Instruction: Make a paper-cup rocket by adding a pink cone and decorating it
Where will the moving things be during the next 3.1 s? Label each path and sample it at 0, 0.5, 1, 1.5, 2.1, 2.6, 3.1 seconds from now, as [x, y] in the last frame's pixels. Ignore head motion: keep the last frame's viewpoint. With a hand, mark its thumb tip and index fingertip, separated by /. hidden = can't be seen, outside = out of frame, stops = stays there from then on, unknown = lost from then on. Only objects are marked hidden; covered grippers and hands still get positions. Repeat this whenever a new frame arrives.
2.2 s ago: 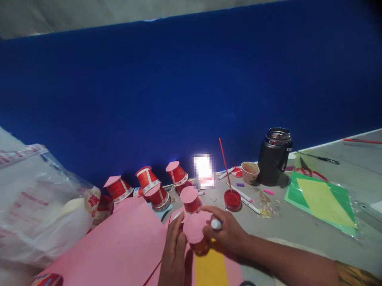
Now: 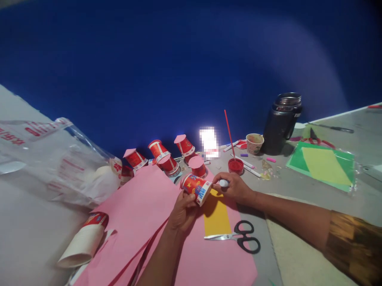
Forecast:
red paper cup with pink cone top: [196, 188] [201, 181] [201, 192] [184, 205] [188, 195] [200, 189] hidden
small white glue bottle: [223, 184] [224, 187] [223, 196] [224, 185] [218, 175] [254, 170] [253, 174]
left hand: [198, 194]/[196, 187] [195, 190]/[182, 174] [193, 187]/[186, 176] [170, 196]/[184, 180] [176, 193]/[183, 177] [202, 191]/[186, 173] unknown
right hand: [212, 186]/[213, 187] [217, 184]/[216, 186] [217, 188]/[218, 192] [213, 185]/[213, 183] [209, 180]/[221, 184] [247, 174]/[254, 177] [258, 185]/[262, 177]

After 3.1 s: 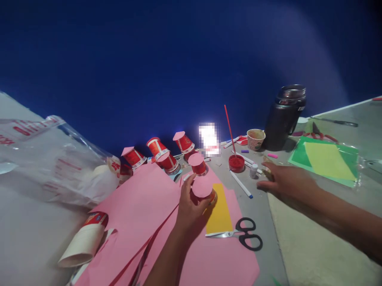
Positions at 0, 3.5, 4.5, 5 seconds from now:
red paper cup with pink cone top: hidden [190, 185] [106, 134] [111, 141]
right hand: [258, 182]/[262, 174] [207, 207]/[216, 206] [212, 207]/[218, 213] [214, 208]/[219, 213]

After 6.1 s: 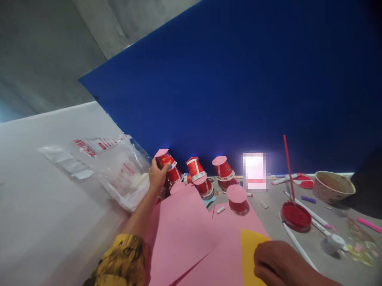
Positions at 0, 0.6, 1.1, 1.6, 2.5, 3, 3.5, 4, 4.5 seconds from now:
large pink paper sheet: [179, 234] [179, 234] [179, 234] [179, 234] [179, 234] [175, 237] [181, 236] [192, 247] [191, 247]
left hand: [169, 162]/[162, 158] [172, 164]/[164, 158] [176, 177]/[170, 167] outside outside/[250, 284] [201, 258]/[204, 243] [200, 246]/[200, 241] [210, 269]/[216, 259] [206, 270]/[211, 274]
right hand: [258, 267]/[263, 279] [258, 268]/[264, 279] [256, 267]/[262, 277] [257, 246]/[267, 261] outside outside outside outside outside

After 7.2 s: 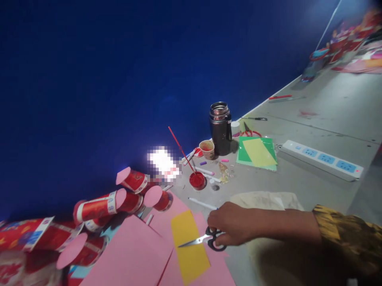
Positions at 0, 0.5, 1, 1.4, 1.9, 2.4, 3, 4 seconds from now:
black-handled scissors: [206, 238] [208, 242] [210, 242] [212, 242] stops
red paper cup with white rim: hidden hidden [200, 231] [202, 233] [196, 220] [194, 232] [182, 247] [170, 243]
right hand: [219, 247]/[216, 235] [215, 259]/[202, 237] [217, 270]/[196, 233] [214, 250]/[199, 222] [208, 225]/[199, 203] [210, 231]/[198, 207] [209, 226]/[205, 217] [209, 207]/[211, 207]

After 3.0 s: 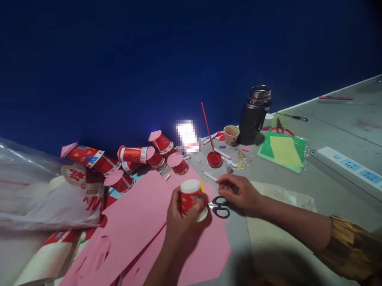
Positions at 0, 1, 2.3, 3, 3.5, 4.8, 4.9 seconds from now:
red paper cup with white rim: [193, 199] [184, 195] [178, 197] [181, 193] [186, 192] [185, 191] [187, 188]
white marker with blue tip: [211, 177] [215, 176] [216, 192] [212, 179] [213, 177] [216, 172] [215, 172]
left hand: [199, 202]/[192, 189] [174, 193]/[187, 184] [170, 193]/[182, 187] [172, 187]/[182, 185] [176, 186]/[190, 185] [175, 186]/[187, 182] [175, 185]/[188, 181]
right hand: [218, 193]/[216, 186] [220, 181]/[221, 182] [208, 182]/[214, 189] [205, 172]/[209, 178] [206, 169]/[210, 177] [204, 169]/[210, 174] [205, 169]/[211, 173]

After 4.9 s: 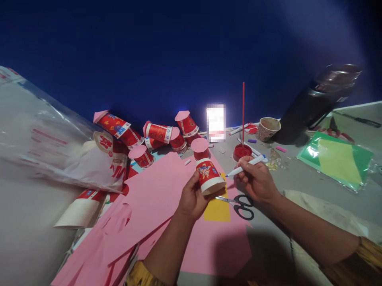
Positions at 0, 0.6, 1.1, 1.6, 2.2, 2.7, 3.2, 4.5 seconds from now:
white marker with blue tip: [245, 166] [244, 166] [245, 166] [246, 166] [243, 181] [244, 182] stops
right hand: [239, 160]/[242, 167] [239, 160]/[240, 167] [241, 159]/[241, 166] [238, 164]/[239, 169] [229, 182]/[229, 184] [230, 185]/[229, 185] [231, 187]/[232, 193] [229, 186]/[229, 188]

